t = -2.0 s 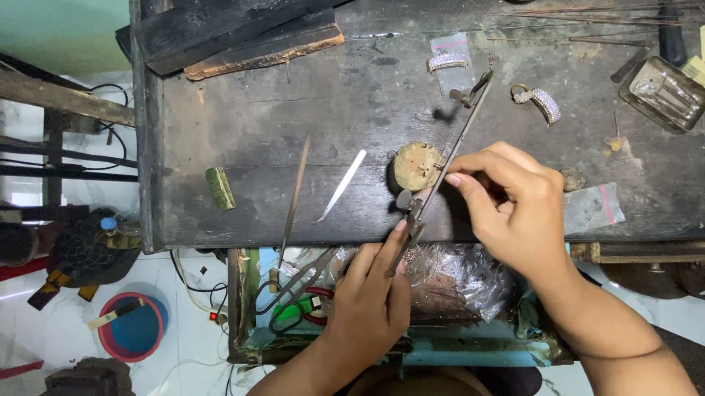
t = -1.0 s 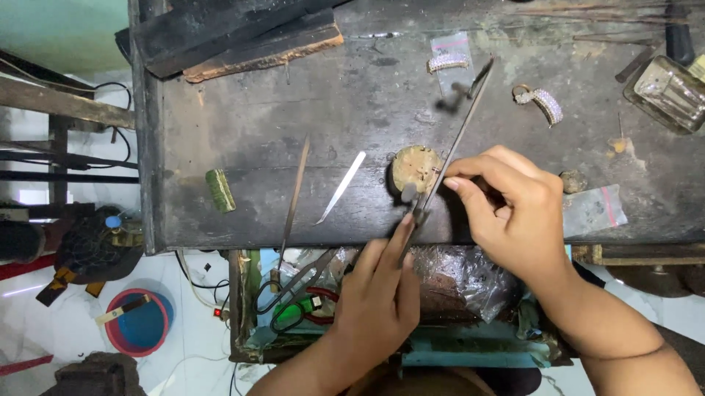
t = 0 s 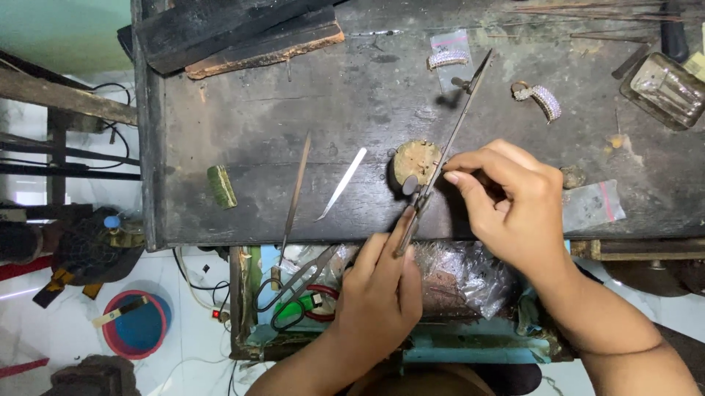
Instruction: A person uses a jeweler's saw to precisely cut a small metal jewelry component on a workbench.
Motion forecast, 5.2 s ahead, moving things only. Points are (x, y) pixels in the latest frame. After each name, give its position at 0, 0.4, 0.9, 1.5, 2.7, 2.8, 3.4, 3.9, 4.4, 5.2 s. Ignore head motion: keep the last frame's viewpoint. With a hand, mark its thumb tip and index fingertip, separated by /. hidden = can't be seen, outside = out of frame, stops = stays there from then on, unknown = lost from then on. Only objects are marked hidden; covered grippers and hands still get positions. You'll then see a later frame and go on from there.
jeweler's saw with green handle: (445, 155) (442, 163) (443, 153) (452, 150) (433, 188) (437, 178) (449, 151) (442, 166) (430, 195) (318, 184)
short thin copper rod: (443, 169) (444, 169) (442, 170) (443, 169) (443, 169) (442, 169) (445, 171) (445, 170) (445, 169) (464, 168)
left hand: (410, 257)/(410, 212) (407, 264)/(408, 219) (410, 259)/(414, 214) (408, 253)/(413, 207) (398, 294)/(396, 247) (401, 281)/(401, 238) (409, 253)/(413, 209) (403, 267)/(398, 267) (395, 295)/(391, 251) (326, 279)/(323, 238)
right hand: (452, 168)/(450, 174) (452, 166)/(450, 173) (452, 167)/(449, 173) (454, 168)/(449, 173) (454, 169)/(450, 176) (454, 168)/(449, 175) (455, 170)/(450, 175) (455, 170)/(449, 175) (456, 170)/(451, 176) (484, 170)/(472, 169)

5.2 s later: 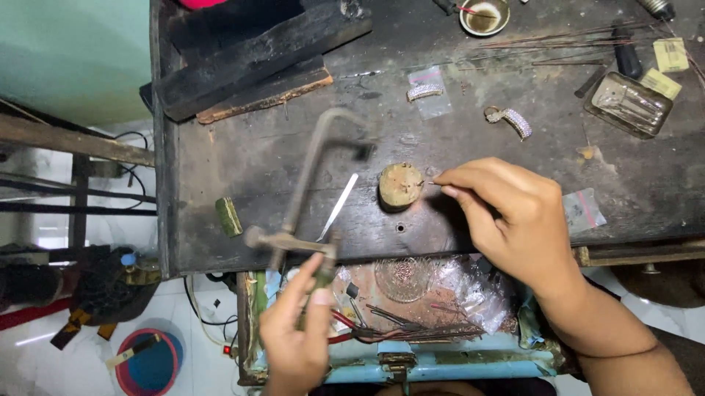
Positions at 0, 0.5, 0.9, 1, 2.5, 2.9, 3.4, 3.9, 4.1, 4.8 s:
jeweler's saw with green handle: (314, 209) (238, 203) stops
slender metal file: (294, 218) (294, 218) (293, 218) (293, 219) (296, 251) (383, 225) (406, 215) (404, 214) (414, 184) (416, 177)
short thin copper rod: (436, 184) (438, 183) (421, 171) (418, 173) (421, 236) (426, 186) stops
left hand: (323, 295)/(319, 257) (241, 262)/(229, 247) (284, 267)/(272, 251) (286, 262)/(275, 246) (283, 284)/(280, 247) (368, 272)/(372, 237) (391, 251)/(397, 217) (391, 247)/(398, 215) (402, 224)/(405, 192) (405, 217)/(408, 186)
right hand: (454, 185)/(443, 184) (460, 183)/(443, 183) (415, 184)/(414, 167) (415, 182)/(412, 168) (426, 235)/(419, 234) (432, 189)/(427, 187) (433, 184)/(429, 185) stops

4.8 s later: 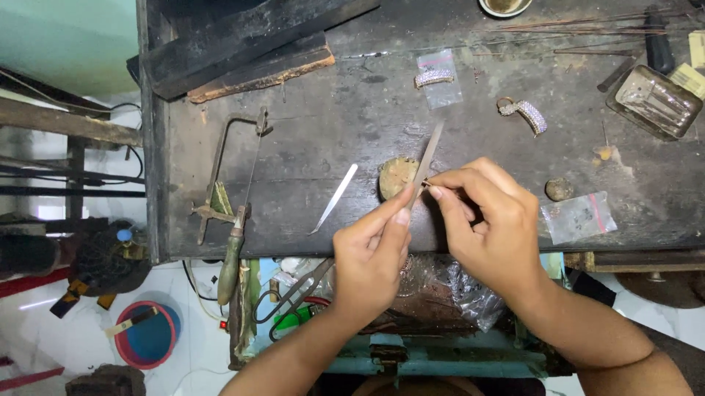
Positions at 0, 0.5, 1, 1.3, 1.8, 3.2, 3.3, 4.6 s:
jeweler's saw with green handle: (237, 189) (237, 189) (237, 189) (237, 189) (237, 189) (235, 240) (343, 235) (414, 197)
slender metal file: (421, 175) (418, 188) (330, 180) (313, 188) (323, 187) stops
short thin copper rod: (431, 185) (431, 185) (428, 209) (434, 224) (444, 248) (431, 171) stops
left hand: (406, 218)/(412, 185) (400, 230)/(406, 197) (321, 219)/(314, 187) (307, 220)/(301, 199) (317, 226)/(317, 210) (297, 305)/(314, 303) (348, 311)/(353, 300) (384, 290)/(380, 246)
right hand: (439, 183)/(432, 189) (440, 183)/(433, 189) (437, 209)/(429, 221) (431, 242)/(426, 251) (446, 238)/(441, 224) (428, 168)/(422, 168) (428, 169)/(421, 169) (439, 170)/(426, 169)

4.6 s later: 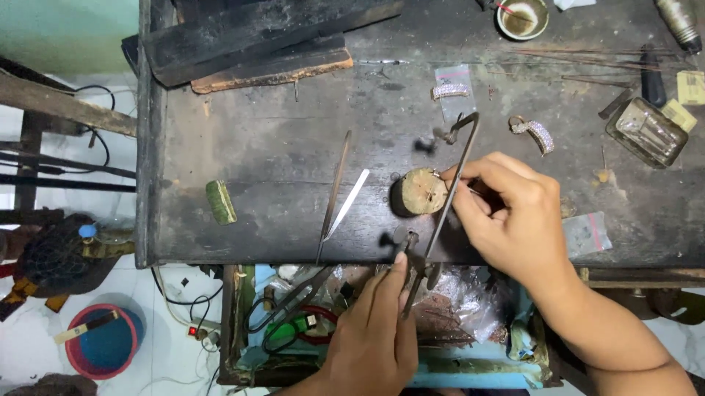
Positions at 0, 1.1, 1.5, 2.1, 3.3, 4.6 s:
jeweler's saw with green handle: (437, 209) (443, 197) (432, 222) (432, 224) (450, 197) (451, 192)
short thin copper rod: (455, 181) (454, 198) stops
left hand: (406, 304)/(403, 258) (413, 288)/(410, 246) (402, 317)/(399, 268) (406, 317)/(402, 273) (421, 290)/(417, 245) (419, 285)/(417, 240)
right hand: (465, 183)/(452, 181) (458, 199)/(454, 198) (460, 197)/(455, 199) stops

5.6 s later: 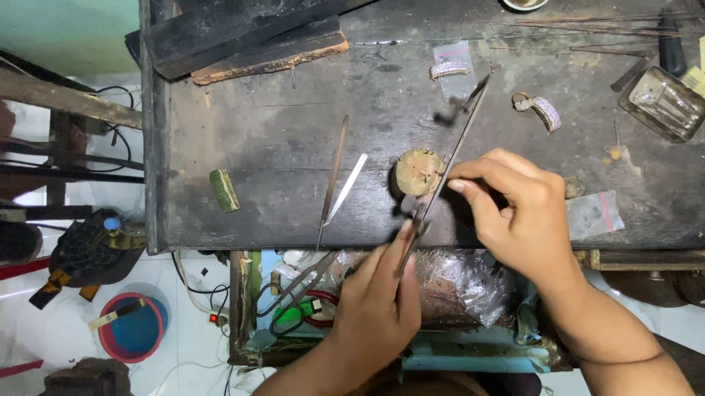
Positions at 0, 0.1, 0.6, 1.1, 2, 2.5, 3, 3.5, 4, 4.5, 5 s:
jeweler's saw with green handle: (444, 177) (446, 172) (442, 180) (434, 193) (431, 200) (437, 186) (424, 204) (420, 219) (331, 119) (290, 116) (299, 124)
left hand: (412, 267)/(407, 226) (413, 264)/(410, 223) (410, 269)/(406, 226) (406, 288)/(402, 243) (404, 289)/(400, 246) (403, 271)/(401, 234) (399, 289)/(397, 249) (394, 301)/(391, 264) (324, 226)/(324, 192) (301, 212)/(301, 184) (301, 208)/(311, 181)

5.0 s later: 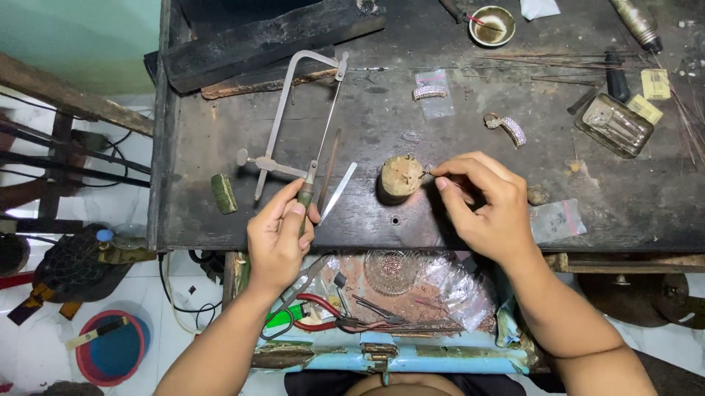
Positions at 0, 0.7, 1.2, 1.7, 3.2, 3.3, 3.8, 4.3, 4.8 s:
jeweler's saw with green handle: (298, 132) (308, 138) (311, 145) (313, 150) (415, 191) (411, 198) (406, 215) (417, 180) (412, 193)
short thin copper rod: (435, 176) (435, 172) (436, 171) (438, 174) (432, 162) (430, 163) (439, 173) (429, 179) (427, 176)
left hand: (297, 208)/(307, 183) (303, 214)/(313, 186) (307, 215)/(318, 188) (308, 214)/(316, 192) (388, 280)/(388, 238) (377, 285)/(386, 241) (376, 303)/(379, 262) (389, 256)/(393, 223) (384, 274)/(386, 237)
right hand: (444, 174)/(434, 174) (443, 171)/(434, 171) (449, 169)/(439, 170) (448, 171)/(438, 171) (439, 163)/(424, 159) (437, 162)/(421, 159) (439, 171)/(433, 172) (430, 178)/(428, 175) (431, 175)/(429, 176)

